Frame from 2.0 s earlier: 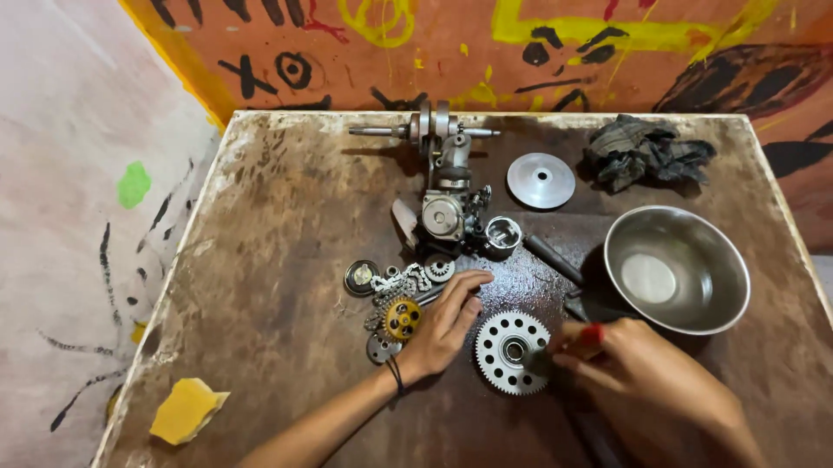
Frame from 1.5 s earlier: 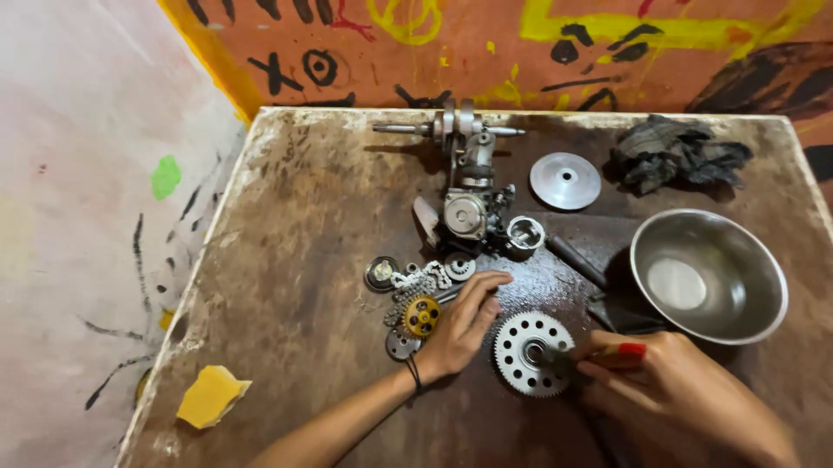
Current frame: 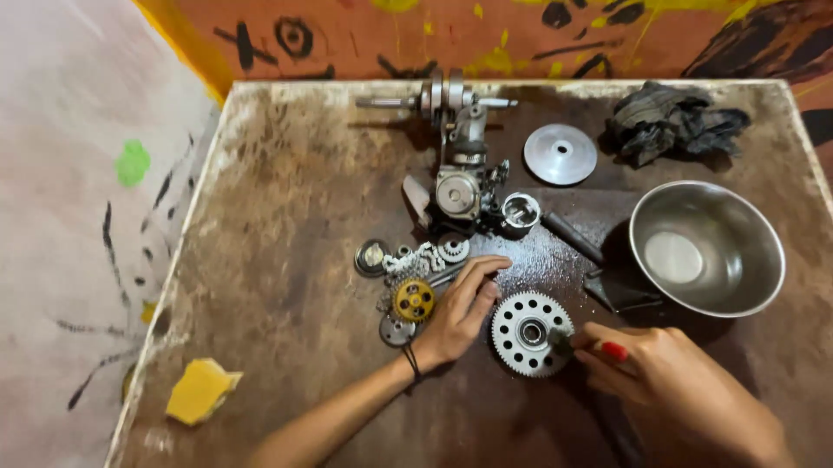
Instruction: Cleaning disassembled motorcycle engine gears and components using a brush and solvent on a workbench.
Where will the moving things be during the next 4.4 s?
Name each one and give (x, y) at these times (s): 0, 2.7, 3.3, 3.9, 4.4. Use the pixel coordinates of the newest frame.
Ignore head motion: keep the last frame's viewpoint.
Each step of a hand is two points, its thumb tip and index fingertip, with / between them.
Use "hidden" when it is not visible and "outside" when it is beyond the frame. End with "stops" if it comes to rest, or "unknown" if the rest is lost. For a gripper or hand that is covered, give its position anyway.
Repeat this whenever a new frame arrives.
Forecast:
red-tipped cleaning brush: (586, 346) (617, 327) (603, 314) (588, 315) (577, 320)
left hand: (497, 288)/(510, 268) (442, 456)/(445, 393) (524, 393)/(530, 278) (525, 385)/(527, 276) (531, 384)/(526, 277)
right hand: (591, 379)/(582, 355) (610, 343)/(600, 341) (592, 339)/(590, 336) (572, 343)/(580, 346) (573, 338)/(569, 335)

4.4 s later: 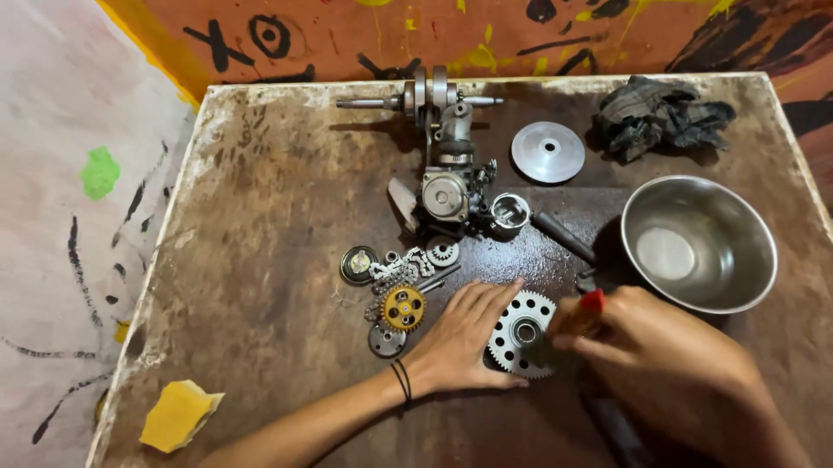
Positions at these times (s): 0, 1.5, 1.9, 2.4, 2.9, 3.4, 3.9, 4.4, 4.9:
red-tipped cleaning brush: (570, 322) (597, 268) (591, 296) (579, 290) (588, 270) (580, 283) (574, 314) (582, 328) (586, 289)
large silver gear with holes: (525, 334) (521, 312) (518, 306) (515, 302) (516, 302) (517, 296) (516, 295) (522, 307) (527, 311)
left hand: (524, 389)/(516, 279) (516, 358)/(504, 276) (487, 336)/(489, 272) (508, 346)/(490, 266) (512, 352)/(491, 266) (515, 354)/(490, 265) (503, 321)/(486, 268) (498, 315)/(481, 266) (494, 314)/(485, 270)
right hand: (567, 342)/(562, 338) (588, 289)/(590, 280) (580, 315)/(576, 306) (567, 318)/(565, 309) (581, 299)/(581, 285) (567, 298)/(561, 285) (563, 334)/(553, 315) (566, 347)/(559, 342) (574, 312)/(567, 295)

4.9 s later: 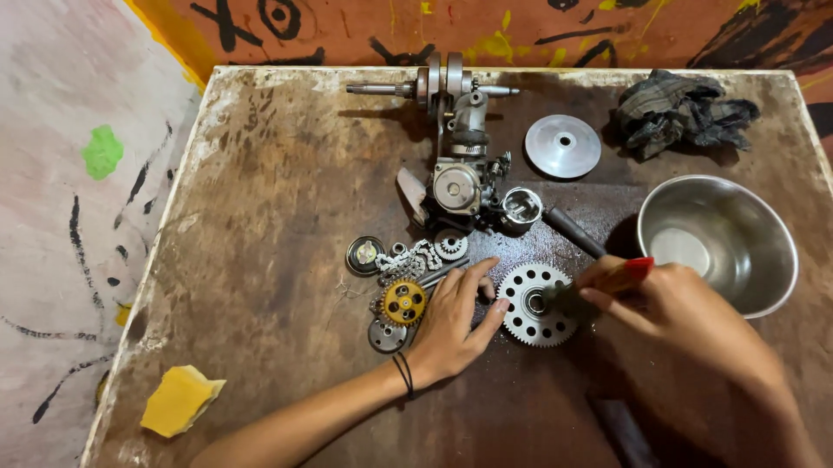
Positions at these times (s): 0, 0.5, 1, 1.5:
red-tipped cleaning brush: (600, 283) (592, 291) (606, 305) (615, 269)
left hand: (504, 306)/(495, 261) (507, 314)/(518, 272) (515, 335)/(537, 287) (513, 346)/(542, 294)
right hand: (586, 307)/(579, 289) (583, 307)/(576, 299) (587, 326)/(580, 311) (595, 290)/(599, 277)

